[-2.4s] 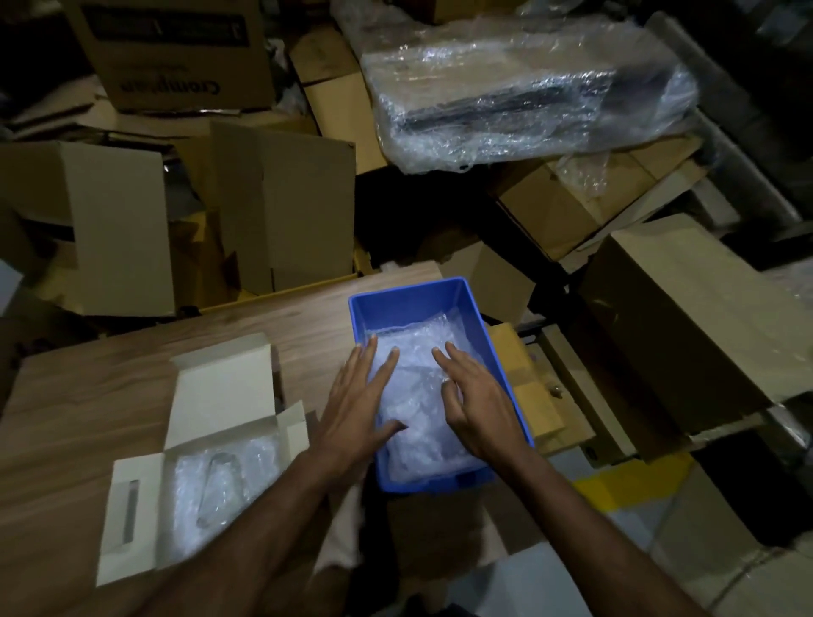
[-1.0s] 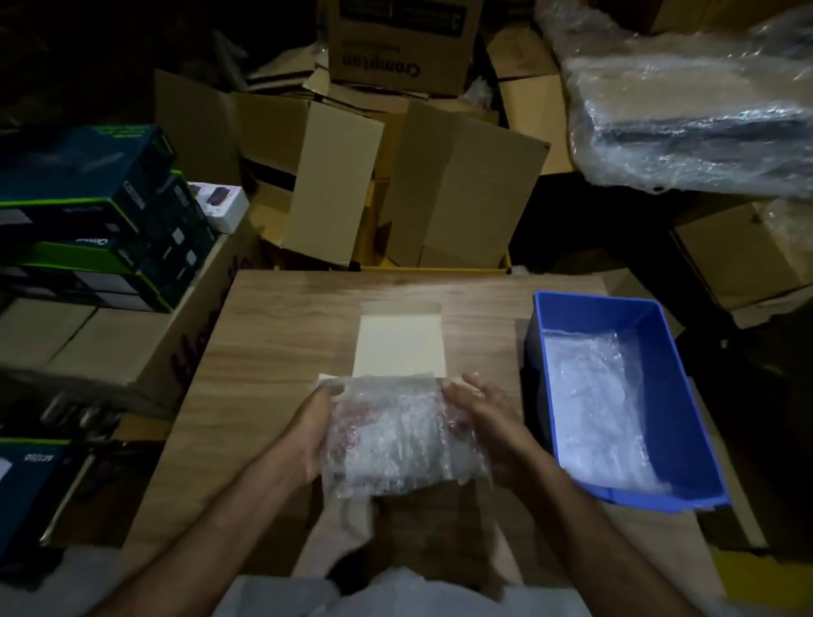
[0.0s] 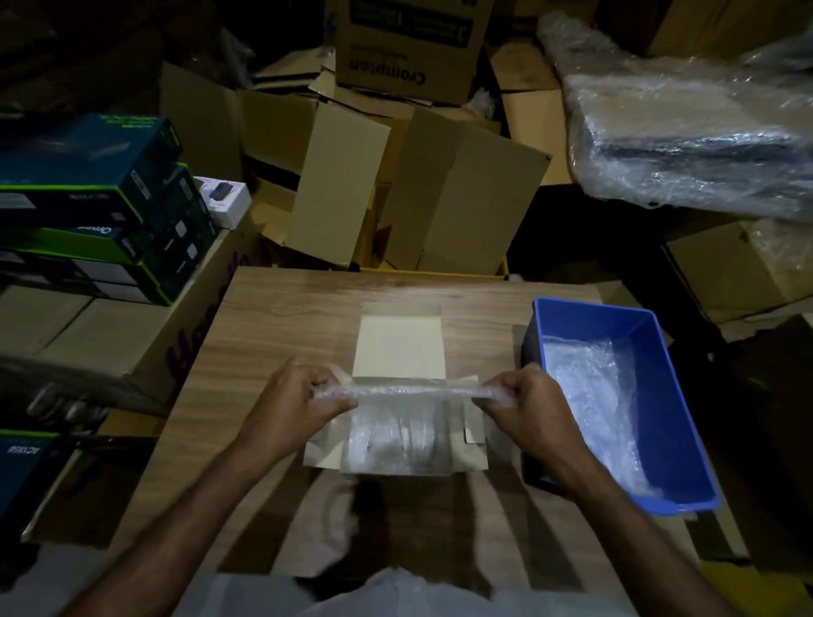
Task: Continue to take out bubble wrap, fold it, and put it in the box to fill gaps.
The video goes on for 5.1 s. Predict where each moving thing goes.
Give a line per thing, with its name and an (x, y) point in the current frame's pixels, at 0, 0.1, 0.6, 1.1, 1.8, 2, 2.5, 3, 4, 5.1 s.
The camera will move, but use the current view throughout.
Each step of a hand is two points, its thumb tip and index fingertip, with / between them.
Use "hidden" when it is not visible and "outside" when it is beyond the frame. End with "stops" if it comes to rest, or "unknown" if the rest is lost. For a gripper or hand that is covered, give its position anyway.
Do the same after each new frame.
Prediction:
clear bubble wrap sheet: (406, 393) (409, 394) (414, 399) (409, 403) (409, 430) (410, 457) (406, 420) (392, 430) (393, 428) (395, 424)
left hand: (355, 403)/(344, 402) (351, 403)/(333, 405) (404, 398)/(407, 380) (380, 410)/(344, 333) (383, 416)/(389, 389) (373, 427)/(390, 416) (378, 426)/(385, 405) (362, 408)/(385, 412) (392, 407)/(399, 404) (390, 418)/(396, 397)
right hand: (471, 396)/(482, 404) (475, 393)/(487, 396) (503, 315)/(440, 335) (428, 405)/(474, 335) (439, 407)/(437, 389) (442, 430)/(433, 424) (429, 431)/(429, 401) (415, 435)/(417, 428) (403, 443)/(400, 446) (405, 446)/(407, 422)

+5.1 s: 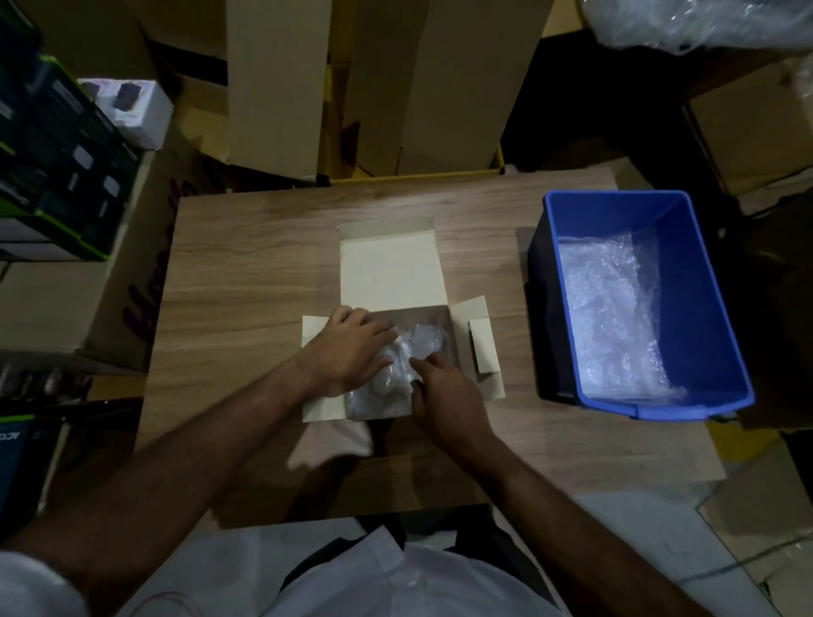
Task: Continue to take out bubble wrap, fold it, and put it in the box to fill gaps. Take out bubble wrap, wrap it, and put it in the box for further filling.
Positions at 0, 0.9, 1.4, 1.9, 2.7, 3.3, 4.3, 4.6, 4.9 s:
clear bubble wrap sheet: (614, 318) (614, 318) (601, 316) (635, 312) (504, 308) (433, 347) (465, 333) (515, 321) (569, 308)
left hand: (390, 358)/(394, 332) (597, 339)/(581, 299) (578, 333)/(585, 285) (589, 346)/(605, 268) (460, 294)/(505, 245) (363, 322)/(397, 270) (431, 292)/(434, 286) (468, 278)/(466, 277) (549, 251)/(533, 249)
right hand: (411, 386)/(410, 359) (617, 375)/(634, 315) (616, 335)/(602, 337) (659, 318)/(646, 297) (576, 317)/(559, 266) (467, 346)/(474, 259) (524, 326)/(529, 325) (585, 289)/(588, 290) (590, 280)/(592, 260)

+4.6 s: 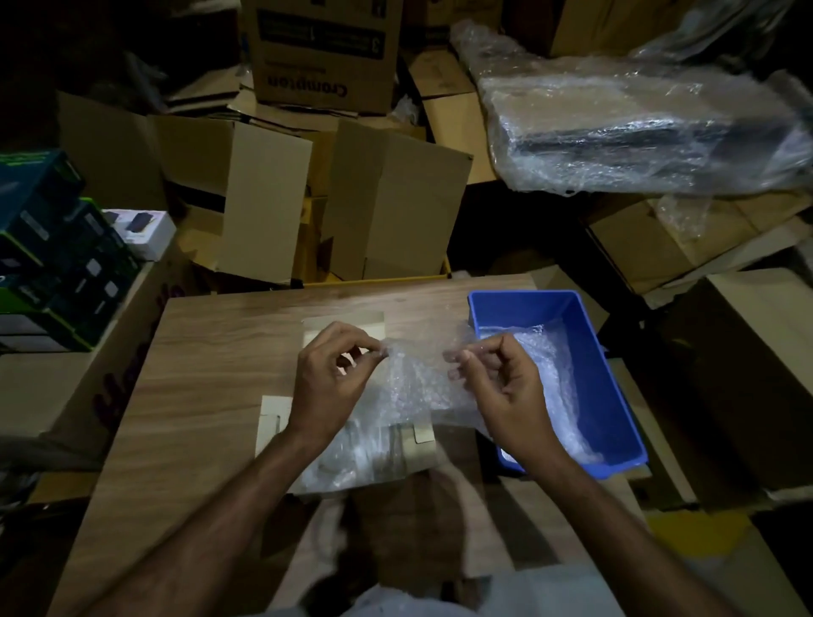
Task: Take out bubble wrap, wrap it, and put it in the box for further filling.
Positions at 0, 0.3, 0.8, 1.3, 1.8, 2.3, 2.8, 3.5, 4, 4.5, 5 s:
clear bubble wrap sheet: (422, 384) (464, 373) (585, 358) (670, 316) (487, 347) (384, 356) (334, 418) (321, 447) (304, 458) (303, 444) (319, 447)
clear bubble wrap sheet: hidden (438, 375) (533, 373) (541, 396) (531, 395) stops
left hand: (384, 351)/(381, 350) (440, 331)/(430, 329) (531, 348)/(522, 317) (549, 384)/(527, 319) (461, 316)/(483, 295) (318, 345)/(339, 327) (286, 380)/(305, 388) (265, 408)/(296, 415) (250, 440)/(248, 428) (276, 443)/(280, 408) (273, 478)/(301, 428)
right hand: (466, 357)/(469, 358) (471, 351)/(470, 336) (622, 313)/(608, 299) (676, 302)/(667, 273) (497, 314)/(498, 298) (423, 349)/(440, 344) (394, 361)/(366, 376) (338, 408)/(381, 373) (345, 404)/(340, 392) (360, 441)/(365, 399) (355, 388)/(357, 396)

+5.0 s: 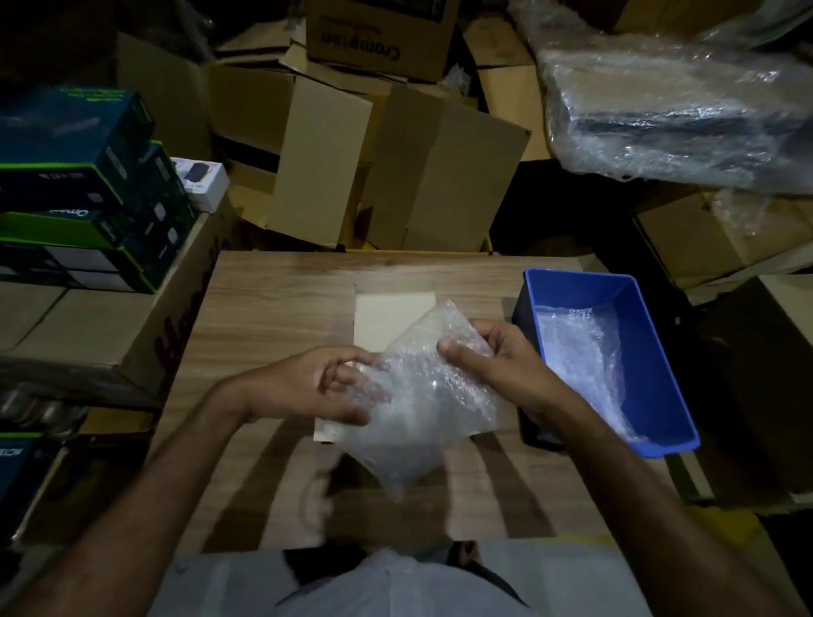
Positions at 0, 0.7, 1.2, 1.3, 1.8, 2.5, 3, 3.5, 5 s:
clear bubble wrap sheet: (413, 394) (446, 386) (444, 403) (438, 404) (399, 403) (426, 386) (440, 384) (438, 376) hidden
left hand: (365, 419)/(385, 377) (427, 404)/(400, 327) (416, 390)/(419, 377) (407, 392)/(407, 372) (379, 397)/(380, 371) (407, 372)/(410, 363) (444, 372)/(442, 364) (426, 389)/(443, 357) (497, 388)/(497, 350)
right hand: (445, 343)/(442, 352) (465, 408)/(483, 337) (467, 382)/(463, 386) (457, 383)/(458, 380) (421, 401)/(427, 374) (439, 403)/(434, 394) (439, 427)/(441, 400) (434, 415)/(447, 371) (543, 372)/(554, 337)

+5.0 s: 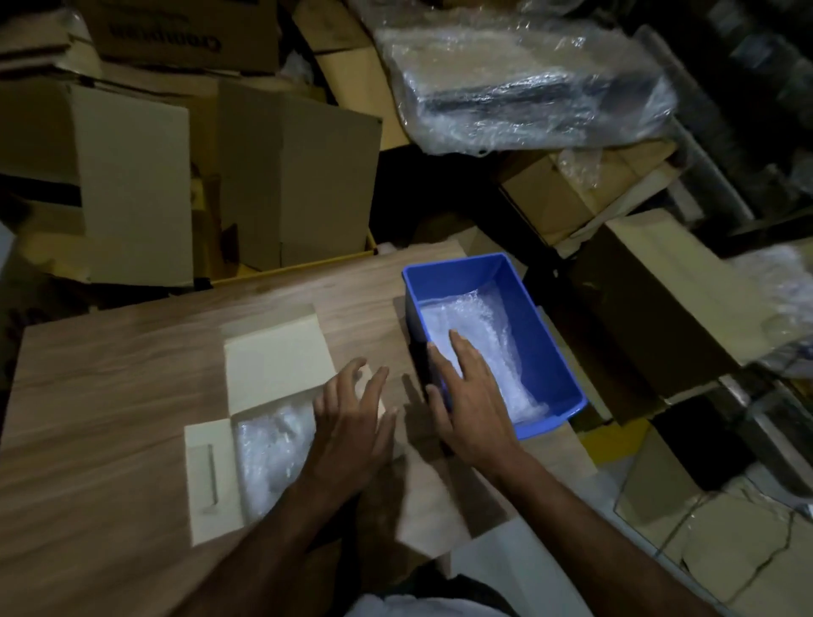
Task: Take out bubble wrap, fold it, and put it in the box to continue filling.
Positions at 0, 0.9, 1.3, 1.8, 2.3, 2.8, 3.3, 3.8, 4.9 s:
clear bubble wrap sheet: (483, 350) (483, 350) (488, 349) (381, 356) (271, 409) (282, 466) (304, 461) (318, 467) (295, 486)
left hand: (391, 415)/(383, 373) (456, 379)/(447, 334) (471, 329)/(469, 304) (365, 287)/(354, 313) (228, 346)/(183, 317) (234, 447)/(156, 392) (275, 517)/(264, 452) (259, 460)/(251, 436) (248, 488)/(258, 474)
right hand: (433, 385)/(437, 343) (486, 352)/(482, 350) (508, 336)/(486, 312) (385, 427)/(405, 298) (312, 377)/(290, 395) (313, 428)/(350, 336) (343, 450)/(335, 423) (340, 432)/(340, 408) (334, 475)/(328, 457)

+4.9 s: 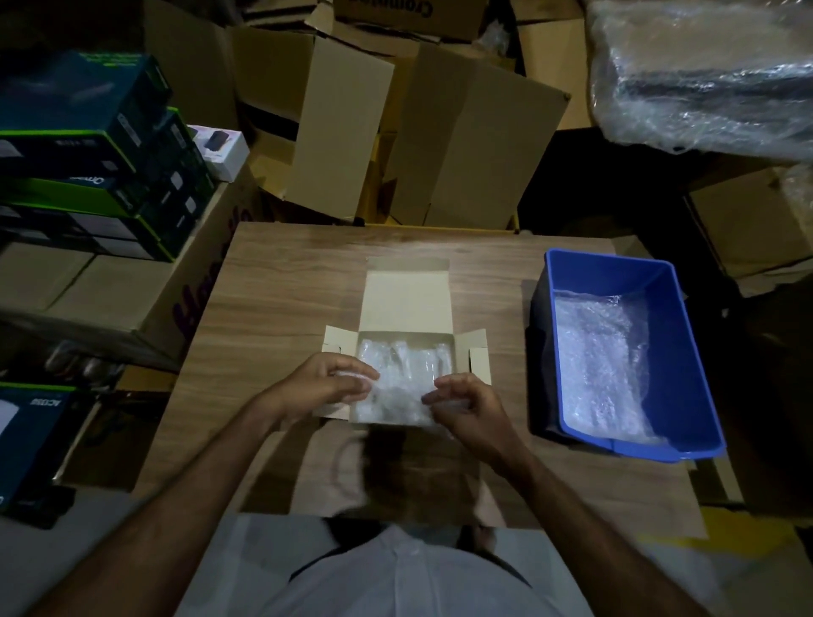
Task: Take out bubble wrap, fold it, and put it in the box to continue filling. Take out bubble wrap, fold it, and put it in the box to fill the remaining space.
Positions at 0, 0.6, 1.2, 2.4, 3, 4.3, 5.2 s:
clear bubble wrap sheet: (400, 402) (403, 381) (407, 353) stops
left hand: (366, 386)/(374, 381) (372, 361)/(377, 356) (363, 358)/(374, 352) (422, 379)/(415, 335) (582, 379)/(570, 342) (566, 377)/(576, 324) (573, 378)/(578, 324)
right hand: (434, 407)/(433, 390) (448, 385)/(433, 372) (440, 371)/(442, 366) (452, 377)/(461, 332) (601, 418)/(625, 369) (630, 411)/(611, 400) (624, 401)/(640, 396)

